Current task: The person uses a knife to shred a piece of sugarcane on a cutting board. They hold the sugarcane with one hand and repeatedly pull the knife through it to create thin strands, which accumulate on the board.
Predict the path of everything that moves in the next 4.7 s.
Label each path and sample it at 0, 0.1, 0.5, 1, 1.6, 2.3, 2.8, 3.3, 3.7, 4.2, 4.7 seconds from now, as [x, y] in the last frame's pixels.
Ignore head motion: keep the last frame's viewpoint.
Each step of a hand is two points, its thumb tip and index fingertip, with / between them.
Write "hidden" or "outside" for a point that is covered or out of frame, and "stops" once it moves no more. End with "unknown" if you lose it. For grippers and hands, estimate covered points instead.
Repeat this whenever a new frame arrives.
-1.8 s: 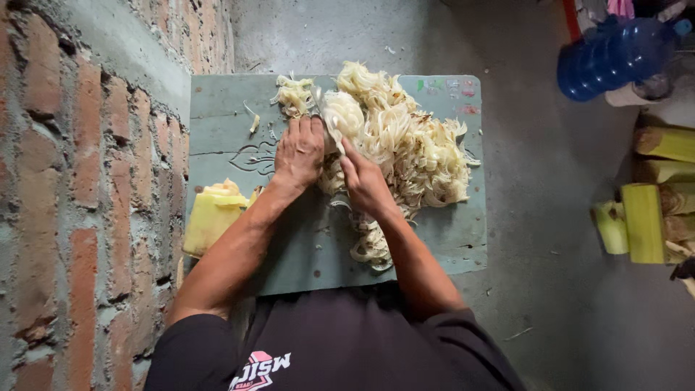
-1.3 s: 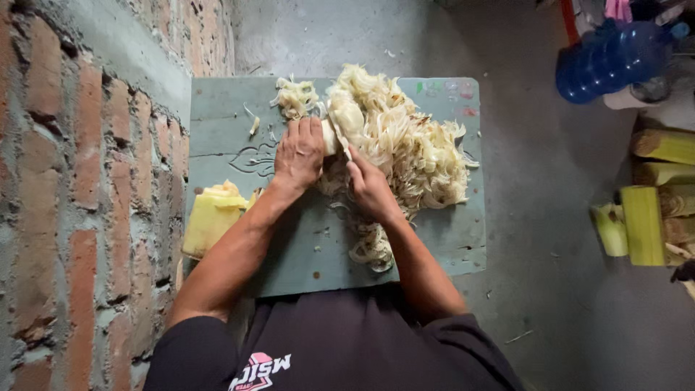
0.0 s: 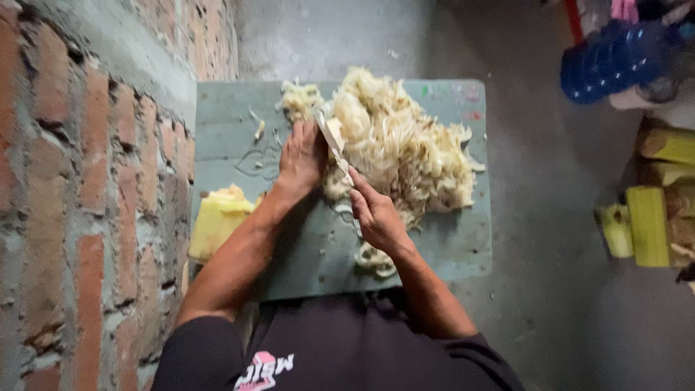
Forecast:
kitchen knife: [338, 155] [336, 159] [334, 154] [338, 156] [339, 142] [346, 133] [349, 158] [346, 161] [337, 132] [340, 134] [344, 140]
left hand: [325, 144]/[320, 119] [327, 153]/[320, 122] [329, 149]/[321, 120] [321, 152]/[318, 129] [318, 148]/[318, 132] [319, 147]/[319, 127] [329, 142]/[305, 122] [329, 142]/[305, 126] [326, 142]/[304, 123] [324, 139]/[305, 124] [324, 138]/[310, 128]
right hand: [353, 194]/[351, 167] [352, 200]/[350, 172] [348, 191]/[348, 163] [350, 191]/[351, 162] [353, 178]/[352, 154] [352, 152]/[347, 135] [361, 192]/[355, 170] [358, 200]/[353, 176] [346, 163]/[344, 142] [348, 158]/[343, 139] [352, 162]/[344, 149]

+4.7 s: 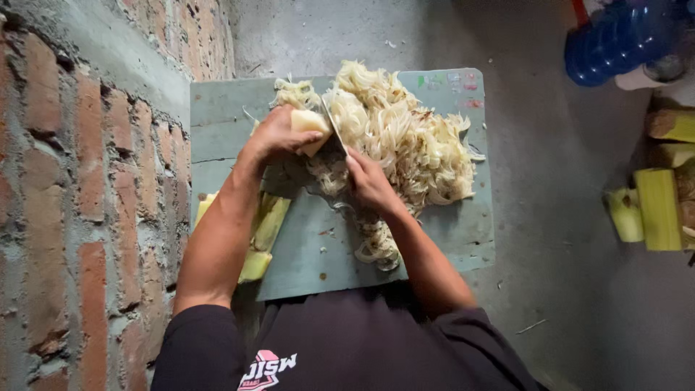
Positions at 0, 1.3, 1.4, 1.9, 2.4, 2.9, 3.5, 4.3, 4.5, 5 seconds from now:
kitchen knife: [339, 137] [340, 153] [337, 144] [337, 142] [351, 157] [339, 154] [338, 154] [333, 135] [344, 152] [342, 161]
left hand: [319, 136]/[305, 127] [317, 135]/[293, 119] [318, 134]/[295, 114] [317, 133]/[294, 115] [318, 126]/[295, 109] [318, 121]/[296, 112] [322, 128]/[297, 107] stops
right hand: [348, 159]/[339, 146] [350, 182]/[347, 162] [347, 169]/[342, 149] [346, 163]/[339, 150] [358, 183]/[348, 166] [349, 187]/[343, 164] [348, 186]/[342, 165] [338, 153]/[331, 138] [348, 172]/[341, 157] [349, 188]/[340, 165]

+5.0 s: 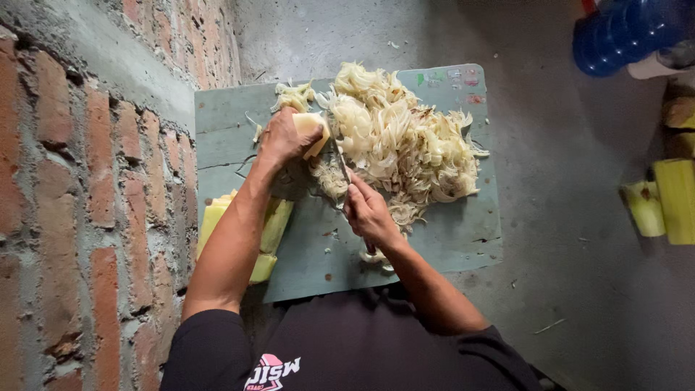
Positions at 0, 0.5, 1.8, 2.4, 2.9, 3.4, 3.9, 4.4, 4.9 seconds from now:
kitchen knife: [342, 162] [338, 163] [334, 152] [344, 160] [333, 159] [332, 152] [331, 151] [332, 153] [347, 156]
right hand: [350, 188]/[341, 166] [346, 194]/[339, 171] [340, 173]/[333, 156] [352, 186]/[340, 171] [344, 194]/[336, 170] [341, 181]/[335, 160] [337, 172]/[328, 153] [337, 174]/[331, 159] [351, 183]/[345, 166]

